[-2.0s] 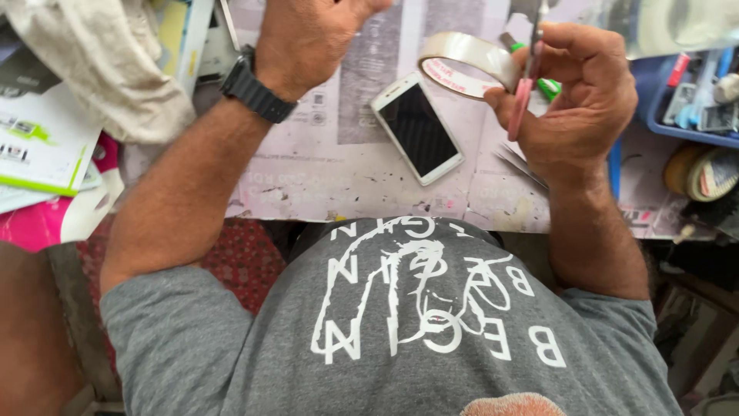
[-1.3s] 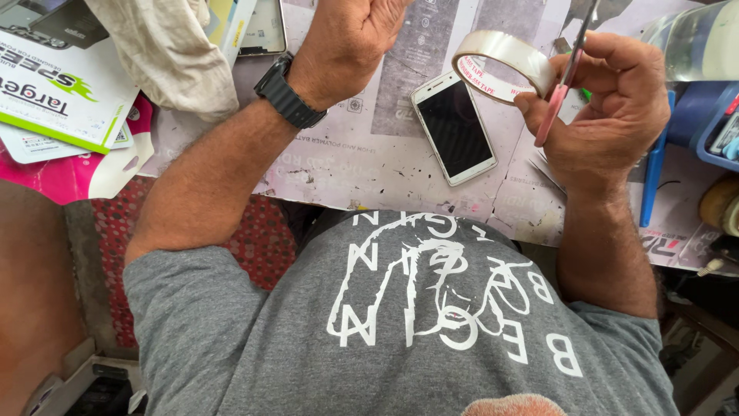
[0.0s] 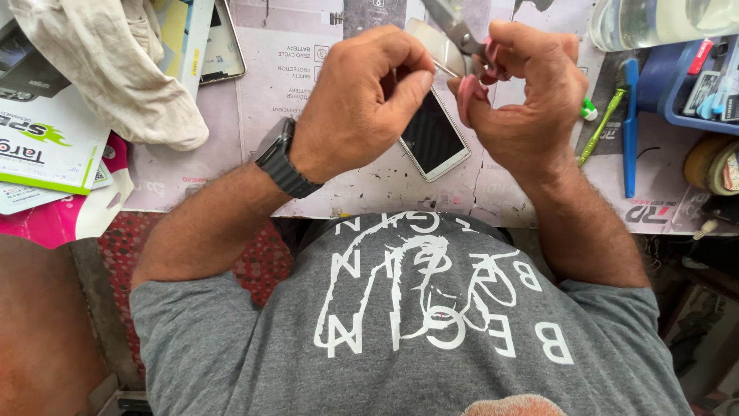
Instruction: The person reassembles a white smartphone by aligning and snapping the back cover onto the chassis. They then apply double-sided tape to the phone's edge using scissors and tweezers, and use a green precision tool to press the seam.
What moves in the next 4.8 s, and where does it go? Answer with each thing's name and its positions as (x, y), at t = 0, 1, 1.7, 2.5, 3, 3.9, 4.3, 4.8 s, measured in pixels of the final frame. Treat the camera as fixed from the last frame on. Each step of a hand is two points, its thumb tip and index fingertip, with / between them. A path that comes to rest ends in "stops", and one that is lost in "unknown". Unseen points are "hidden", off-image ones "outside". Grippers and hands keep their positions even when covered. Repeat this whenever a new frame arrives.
pink-handled scissors: (471, 49) (457, 50) (453, 65) (532, 35) (458, 104) (494, 88) (500, 42) (497, 87)
roll of double-sided tape: (436, 50) (453, 65) (436, 73) (461, 23) (432, 21) (382, 18) (302, 21) (281, 42)
left hand: (424, 71)/(422, 72) (442, 62)/(433, 70) (413, 73)/(423, 85) (402, 21)/(421, 32) outside (325, 4)/(343, 9) outside/(251, 15) (354, 88)/(366, 87)
right hand: (467, 72)/(498, 33) (466, 76)/(488, 39) (470, 86)/(491, 51) (507, 38)/(545, 3) (492, 154)/(450, 122) (476, 126)/(502, 60) (494, 77)/(520, 70) (444, 106)/(461, 98)

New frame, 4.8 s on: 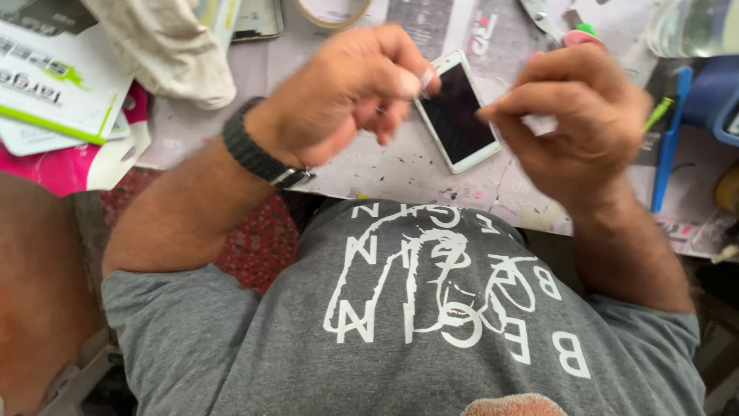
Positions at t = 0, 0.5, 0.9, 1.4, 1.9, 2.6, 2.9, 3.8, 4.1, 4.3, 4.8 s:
white smartphone: (455, 111) (455, 111) (455, 111) (461, 113) (454, 115) (457, 117) (456, 118) (445, 125) (446, 126) stops
small piece of double-sided tape: (427, 79) (477, 101) (481, 96) (487, 102) (493, 107) (529, 114) (500, 124) (468, 128) stops
left hand: (402, 72)/(413, 73) (460, 100)/(466, 97) (464, 97)/(469, 96) (442, 145)/(426, 90) (430, 148)/(425, 63) (452, 98)/(468, 71) (444, 99)/(474, 78) (448, 115)/(466, 93) stops
right hand: (489, 102)/(511, 95) (478, 96)/(488, 92) (483, 96)/(489, 92) (509, 118)/(515, 101) (472, 139)/(499, 109) (473, 150)/(525, 119) (478, 154)/(502, 126) (487, 123)/(480, 131) stops

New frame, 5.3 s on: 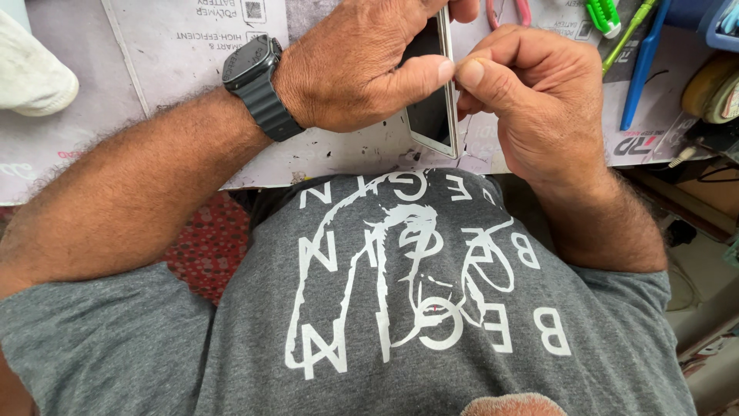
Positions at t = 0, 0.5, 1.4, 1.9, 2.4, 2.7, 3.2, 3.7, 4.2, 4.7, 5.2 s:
white smartphone: (436, 95) (436, 99) (441, 89) (440, 85) (458, 84) (467, 75) (451, 85) (438, 84) (433, 84) stops
metal tweezers: (617, 169) (617, 169) (617, 169) (617, 169) (617, 169) (617, 169) (602, 92) (555, 175) (497, 169) (478, 152) (482, 152)
left hand: (436, 70)/(454, 23) (424, 62)/(450, 28) (428, 58)/(440, 29) (433, 55)/(445, 42) (439, 61)/(442, 47) (447, 56)/(454, 44) (436, 54)/(442, 46) (428, 59)/(431, 51) (420, 58)/(424, 48) (419, 58)/(422, 53) (418, 60)/(422, 53)
right hand: (475, 67)/(470, 84) (475, 69)/(468, 80) (470, 132)/(462, 72) (463, 130)/(470, 63) (549, 75)/(580, 30) (604, 58)/(614, 39) (562, 123)/(586, 101) (513, 169)/(513, 125) (466, 142)/(481, 132) (464, 123)/(487, 121) (468, 122)/(488, 121)

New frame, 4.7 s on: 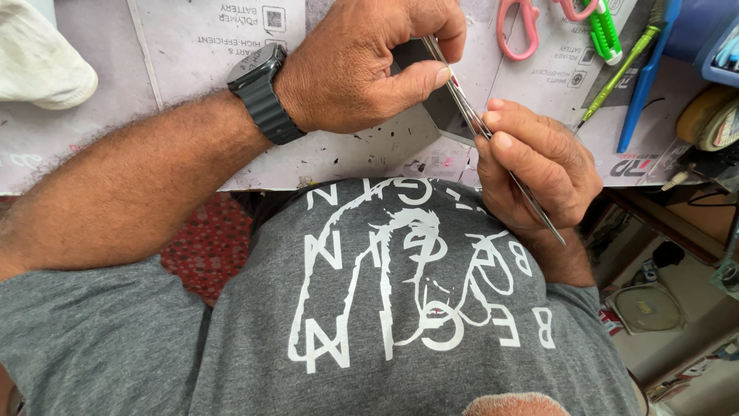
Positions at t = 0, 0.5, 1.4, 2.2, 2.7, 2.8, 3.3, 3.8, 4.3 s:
metal tweezers: (509, 166) (512, 166) (510, 164) (515, 170) (520, 170) (522, 170) (542, 173) (530, 161) (527, 161)
right hand: (476, 135)/(499, 135) (479, 134)/(500, 134) (476, 130)/(502, 131) (483, 137)/(507, 140) (485, 136)/(509, 140) (487, 138)/(510, 141) (496, 143)/(529, 139) (483, 128)/(512, 127) (478, 128)/(510, 128)

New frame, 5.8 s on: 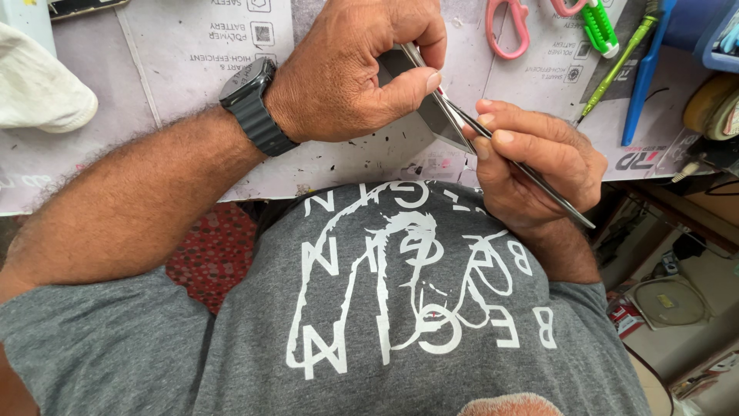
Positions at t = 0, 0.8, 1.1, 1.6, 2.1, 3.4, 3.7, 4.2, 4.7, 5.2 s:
metal tweezers: (520, 163) (525, 161) (523, 157) (524, 153) (523, 149) (523, 148) (527, 150) (524, 144) (525, 141) (531, 153)
left hand: (423, 72)/(415, 73) (420, 72)/(416, 73) (420, 74)/(415, 73) (419, 75)/(415, 73) (419, 76)/(414, 74) (411, 76)/(409, 75) (409, 75)/(408, 74) (408, 77)/(408, 72) (409, 77)/(407, 71) (421, 73)/(409, 74)
right hand: (476, 135)/(505, 131) (481, 132)/(511, 128) (481, 128)/(507, 121) (480, 127)/(505, 120) (477, 124)/(501, 118) (478, 127)/(504, 120) (483, 128)/(509, 120) (477, 122)/(503, 115) (478, 117)/(504, 113) (482, 124)/(509, 118)

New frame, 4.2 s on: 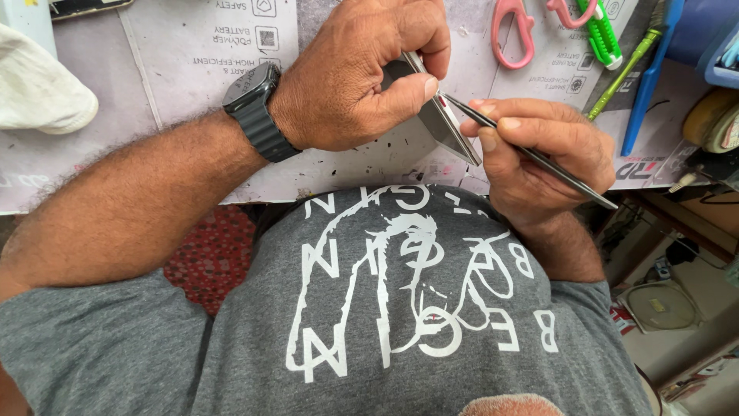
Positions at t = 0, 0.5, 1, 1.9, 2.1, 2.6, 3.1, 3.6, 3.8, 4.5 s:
metal tweezers: (530, 151) (532, 149) (537, 160) (535, 161) (539, 162) (533, 151) (534, 147) (537, 158) (540, 159) (571, 162)
left hand: (416, 82)/(415, 77) (417, 83)/(415, 76) (429, 78)/(417, 79) (427, 78)/(416, 78) (427, 77)/(416, 77) (424, 78)/(416, 79) (425, 77)/(417, 78) (425, 79)/(417, 80) (425, 79)/(419, 79) (410, 97)/(420, 80)
right hand: (483, 128)/(510, 122) (485, 124)/(511, 120) (488, 130)/(516, 125) (489, 136)/(514, 129) (491, 133)/(516, 127) (490, 128)/(514, 122) (488, 125)/(514, 118) (492, 132)/(517, 125) (493, 132)/(517, 128) (523, 147)/(562, 130)

